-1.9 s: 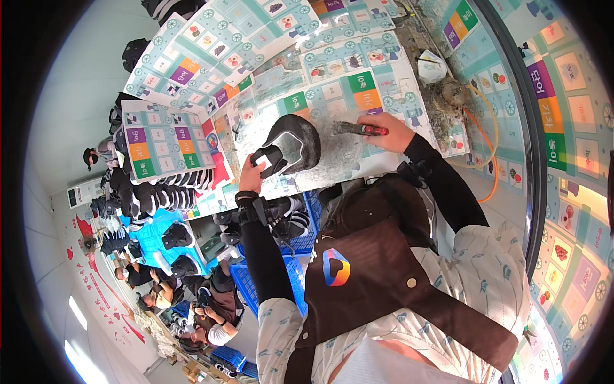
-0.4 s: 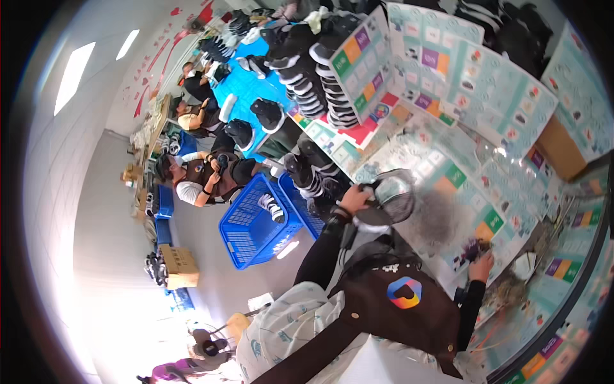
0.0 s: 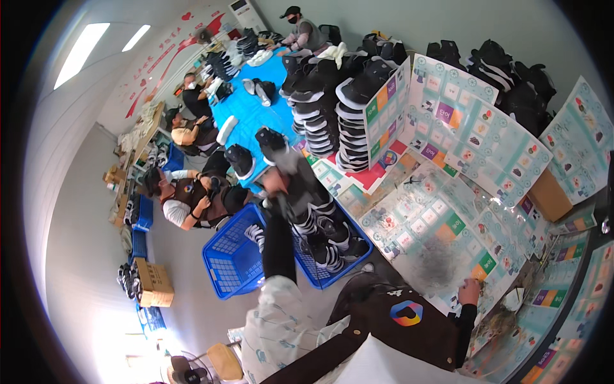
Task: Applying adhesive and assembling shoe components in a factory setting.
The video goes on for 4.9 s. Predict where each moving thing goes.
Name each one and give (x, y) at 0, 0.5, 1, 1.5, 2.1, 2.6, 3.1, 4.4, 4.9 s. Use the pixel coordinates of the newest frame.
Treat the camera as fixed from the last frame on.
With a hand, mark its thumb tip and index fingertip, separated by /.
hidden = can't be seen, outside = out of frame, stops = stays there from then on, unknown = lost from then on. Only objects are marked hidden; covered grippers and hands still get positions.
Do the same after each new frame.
black shoe upper with white trim: (275, 149) (311, 141) stops
glue spray gun with orange hose: (465, 292) (469, 321) stops
round glue pot lid with yellow hose: (502, 320) (502, 320) (498, 357) (508, 366) (510, 367) (510, 371) (508, 371) (497, 355) (496, 351)
left hand: (294, 179)/(293, 178) (372, 153)/(379, 153) (394, 258)/(397, 256) (421, 272)/(423, 271) (412, 276)/(412, 274) (403, 277)/(402, 276) (411, 274)/(410, 273) stops
right hand: (461, 294)/(464, 289) (491, 329)/(489, 335) (504, 352)/(501, 358) (513, 367)/(507, 373) (514, 366)/(511, 369) (510, 374)/(509, 376) (506, 374)/(506, 375) (500, 354)/(499, 358) (498, 352)/(496, 355)

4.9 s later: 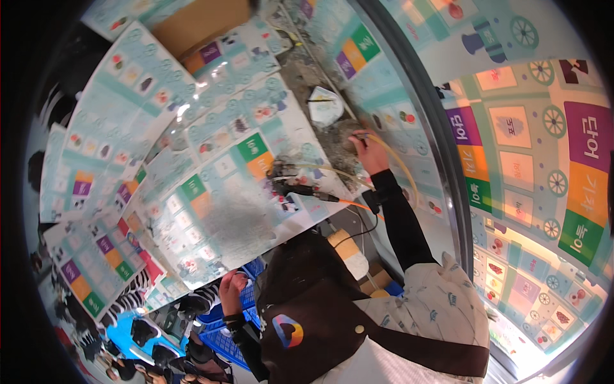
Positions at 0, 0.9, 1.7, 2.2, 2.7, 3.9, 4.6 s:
round glue pot lid with yellow hose: (352, 138) (345, 151) stops
bunch of black and gray shoe uppers: hidden (87, 305) (87, 305) (80, 302) (83, 310) (230, 265) (253, 252)
left hand: (235, 275)/(237, 268) (159, 344)/(163, 320) (142, 335)/(139, 327) (86, 311)/(94, 312) (88, 341)/(86, 338) (201, 279)/(194, 270) (228, 256)/(226, 252)
right hand: (354, 137)/(360, 136) (204, 365)/(204, 360) (176, 300)/(177, 299) (183, 295)/(186, 294) (184, 295)/(185, 293) (212, 254)/(201, 249) (239, 235)/(237, 232)

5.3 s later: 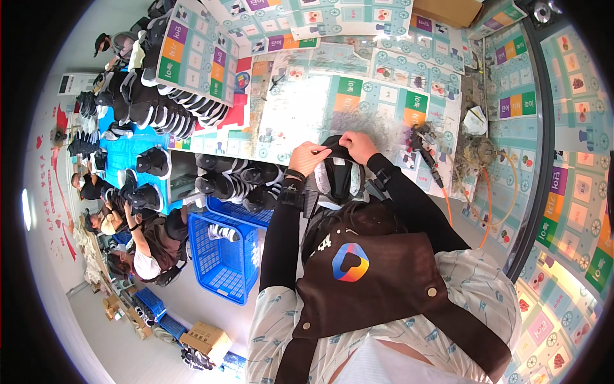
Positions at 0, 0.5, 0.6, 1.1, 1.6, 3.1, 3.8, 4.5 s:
bunch of black and gray shoe uppers: (339, 173) (338, 174) (335, 174) (320, 163) (287, 113) (292, 103) (273, 113) (270, 119)
left hand: (329, 150)/(325, 146) (322, 154)/(319, 150) (319, 154)/(316, 153) (306, 124)/(310, 128) (252, 171)/(251, 165) (323, 262)/(326, 262) stops
right hand: (342, 138)/(342, 139) (346, 144)/(349, 143) (352, 150)/(356, 148) (333, 145)/(329, 123) (358, 94)/(361, 77) (318, 96)/(319, 85) (297, 101)/(297, 92) (293, 105)/(292, 95)

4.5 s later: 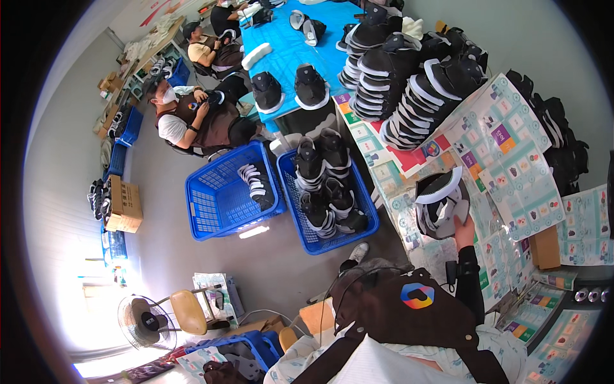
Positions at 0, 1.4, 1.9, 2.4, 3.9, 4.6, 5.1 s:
bunch of black and gray shoe uppers: (442, 204) (462, 245) (458, 230) (460, 240) (435, 223) (452, 232) (444, 236)
left hand: (319, 302)/(318, 306) (420, 263)/(426, 254) (422, 289)/(440, 247) (448, 275)/(437, 266) (348, 319)/(346, 318) (362, 270)/(367, 269) (440, 274)/(427, 266)
right hand: (456, 214)/(459, 207) (458, 268)/(450, 265) (455, 256)/(449, 251) (449, 257)/(444, 255) (437, 254)/(434, 248) (448, 260)/(448, 255) (441, 257)/(437, 257)

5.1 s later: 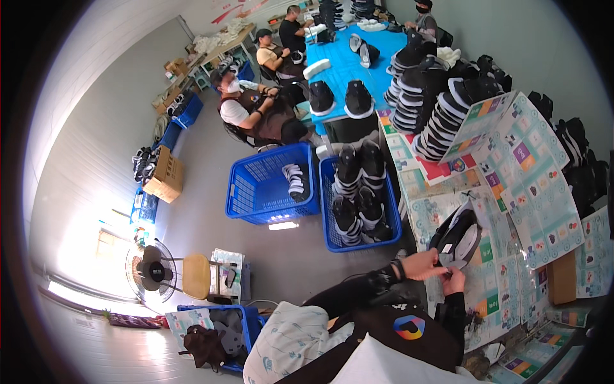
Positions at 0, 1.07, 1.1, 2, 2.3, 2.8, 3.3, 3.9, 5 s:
left hand: (444, 267)/(433, 259) (442, 245)/(441, 240) (441, 243)/(440, 238) (449, 240)/(454, 232) (462, 241)/(456, 239) (449, 234)/(452, 222) (397, 220)/(466, 271) (448, 271)/(448, 264) (433, 246)/(430, 244)
right hand: (451, 264)/(447, 264) (431, 272)/(461, 243) (434, 270)/(468, 243) (460, 308)/(462, 308) (461, 322)/(472, 322) (459, 325)/(473, 323) (473, 312)/(484, 307) (460, 328)/(470, 328) (471, 296)/(472, 304)

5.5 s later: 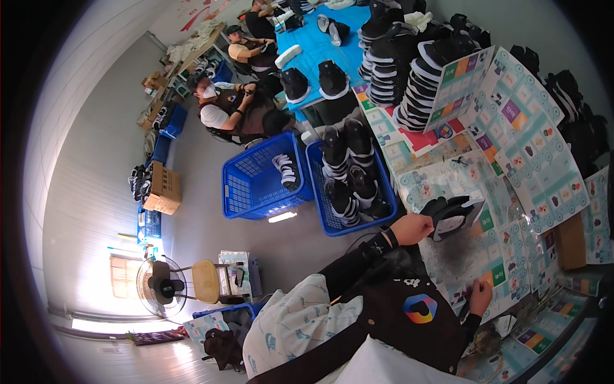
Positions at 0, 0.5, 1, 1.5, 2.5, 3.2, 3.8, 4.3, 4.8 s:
left hand: (431, 228)/(428, 225) (435, 222)/(434, 220) (431, 209)/(433, 204) (427, 213)/(432, 199) (366, 245)/(361, 245) (360, 269)/(356, 260) (495, 310)/(520, 267) (479, 289)/(504, 243) (438, 218)/(437, 192)
right hand: (478, 277)/(477, 285) (480, 276)/(478, 286) (477, 272)/(476, 281) (474, 275)/(477, 280) (468, 296)/(482, 292) (476, 258)/(485, 246) (586, 142)/(587, 138) (573, 166)/(573, 160) (473, 292)/(484, 284)

